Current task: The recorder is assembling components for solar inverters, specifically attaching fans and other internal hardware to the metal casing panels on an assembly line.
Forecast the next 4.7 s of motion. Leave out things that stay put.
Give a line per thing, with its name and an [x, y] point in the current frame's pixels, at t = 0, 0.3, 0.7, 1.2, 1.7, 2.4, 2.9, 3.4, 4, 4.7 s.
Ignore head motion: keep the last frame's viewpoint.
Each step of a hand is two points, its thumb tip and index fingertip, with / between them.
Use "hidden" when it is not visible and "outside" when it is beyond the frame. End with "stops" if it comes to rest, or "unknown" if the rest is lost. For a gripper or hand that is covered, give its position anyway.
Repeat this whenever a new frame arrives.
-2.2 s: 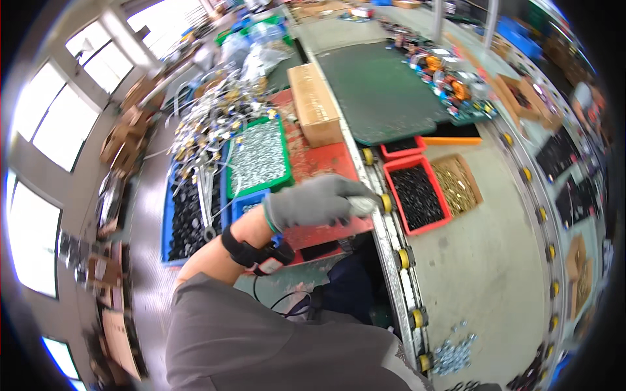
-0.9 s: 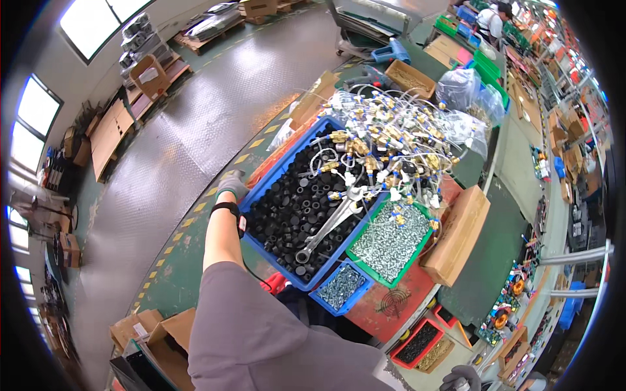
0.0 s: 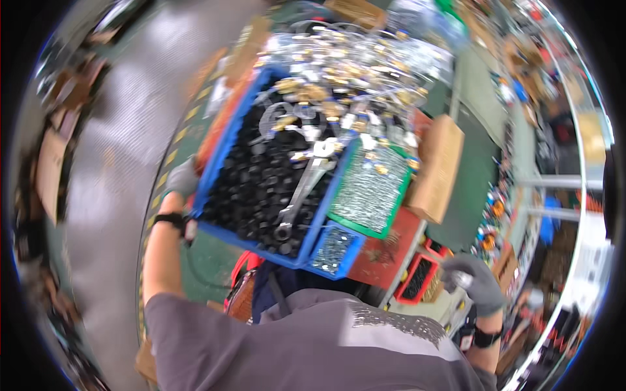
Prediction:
thin metal tool: hidden hidden hidden hidden [209, 166] [278, 168] [327, 171] [433, 145] [436, 126] [425, 170]
left hand: [202, 170]/[198, 162] [192, 169]/[190, 157] [163, 187]/[153, 175] [176, 247]/[168, 240] [186, 225]/[180, 218] [237, 121]/[233, 128] [262, 119]/[270, 87] [423, 207]/[430, 173] [407, 212]/[425, 189] [408, 207]/[426, 186]
right hand: [453, 278]/[447, 269] [443, 290]/[437, 283] [438, 323]/[434, 315] [428, 328]/[423, 321] [394, 267]/[389, 264] [352, 239]/[354, 232] [379, 196]/[378, 179] [456, 152]/[451, 154] [454, 129]/[451, 130] [443, 174]/[440, 181]

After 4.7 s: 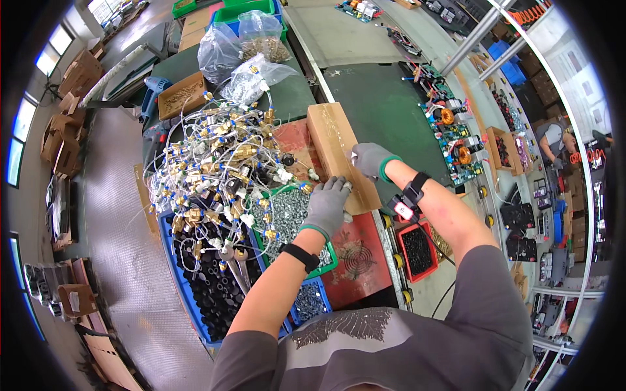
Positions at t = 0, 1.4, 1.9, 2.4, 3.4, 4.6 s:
left hand: [347, 215]/[348, 184] [324, 204]/[330, 201] [328, 202]/[342, 190] [332, 201]/[343, 190] [339, 207]/[345, 196] [201, 312]/[198, 308]
right hand: [354, 159]/[359, 164] [366, 215]/[363, 211] [372, 212]/[368, 208] [403, 195]/[398, 191] [340, 106]/[344, 112] [363, 191]/[354, 180]

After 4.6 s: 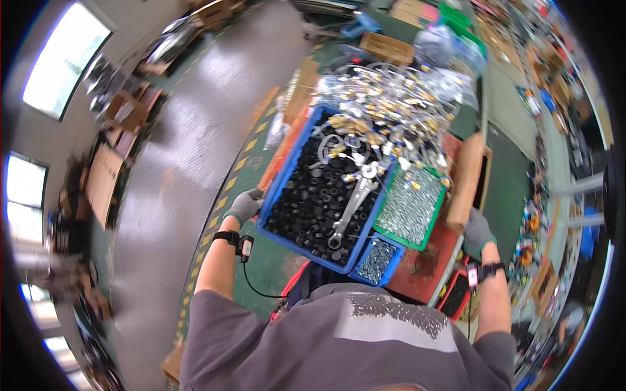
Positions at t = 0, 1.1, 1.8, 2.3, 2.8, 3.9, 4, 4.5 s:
stack of black wire fan guards: hidden hidden [473, 199] [475, 196] [515, 223] [474, 274] [463, 272] [418, 260]
left hand: [262, 202]/[259, 198] [459, 203]/[466, 202] [472, 201]/[477, 201] [465, 205]/[485, 185] [505, 227]/[521, 209] [460, 274]/[480, 269] [458, 281]/[471, 252] [414, 259]/[412, 257]
right hand: [464, 219]/[463, 208] [459, 242]/[462, 235] [463, 212]/[483, 186] [467, 205]/[476, 185] [505, 229]/[516, 213] [483, 272]/[480, 258] [470, 276]/[463, 264] [427, 262]/[430, 255]

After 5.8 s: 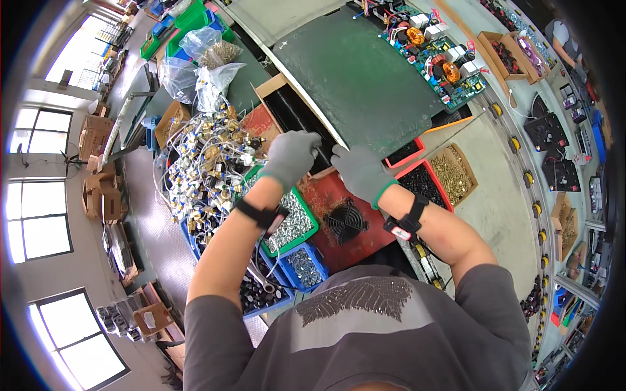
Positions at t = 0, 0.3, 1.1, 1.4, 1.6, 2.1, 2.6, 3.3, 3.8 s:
stack of black wire fan guards: hidden hidden hidden hidden hidden hidden [327, 153] [337, 196] [326, 186]
left hand: [316, 152]/[314, 143] [306, 144]/[307, 132] [323, 162]/[317, 133] [318, 158]/[314, 133] [329, 162]/[315, 134] [327, 162]/[313, 138] [327, 159]/[320, 142] [325, 221]/[343, 210] [307, 228]/[312, 211]
right hand: [345, 172]/[340, 163] [349, 175]/[340, 164] [348, 173]/[337, 162] [346, 173]/[336, 163] [348, 175]/[339, 165] [345, 176]/[336, 166] [344, 174]/[336, 163] [343, 169]/[321, 184] [337, 179]/[321, 176]

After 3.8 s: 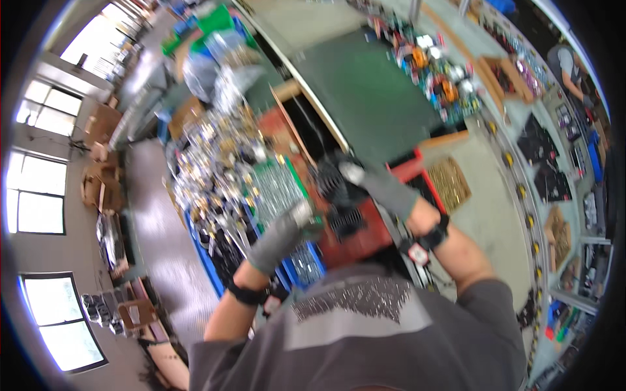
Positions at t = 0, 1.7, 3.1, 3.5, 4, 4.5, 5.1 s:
stack of black wire fan guards: [335, 178] [348, 212] stops
green pallet with circuit boards: [381, 93] [372, 89] [437, 213] [457, 241] [473, 233] stops
left hand: [315, 215]/[320, 203] [322, 241]/[320, 237] [436, 306]/[446, 299] [436, 330]/[449, 327] [443, 333]/[451, 328] [449, 335]/[456, 328] [449, 335]/[455, 326]
right hand: [347, 169]/[331, 169] [388, 140]/[390, 123] [455, 294]/[469, 282] [458, 332]/[469, 326] outside outside outside

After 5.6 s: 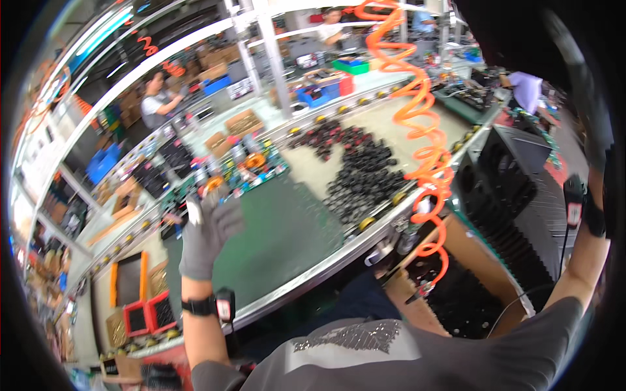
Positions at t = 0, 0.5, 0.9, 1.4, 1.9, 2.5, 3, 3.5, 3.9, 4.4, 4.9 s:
black metal casing panel: [528, 49] [195, 284] [223, 277] [217, 290] stops
black metal casing panel: [543, 54] [236, 231] [274, 238] [280, 241] [275, 243] [266, 253] [274, 252] stops
left hand: [191, 198]/[223, 191] [155, 302]/[172, 291] [216, 304]/[208, 296] [210, 325]/[198, 320] outside outside outside outside outside outside outside
right hand: [517, 33]/outside [267, 200]/[258, 182] [283, 228]/[281, 235] [287, 239]/[285, 225] [283, 240]/[278, 229] [267, 253]/[268, 237] [284, 241]/[280, 230] [285, 240]/[281, 229] [283, 240]/[278, 231] stops

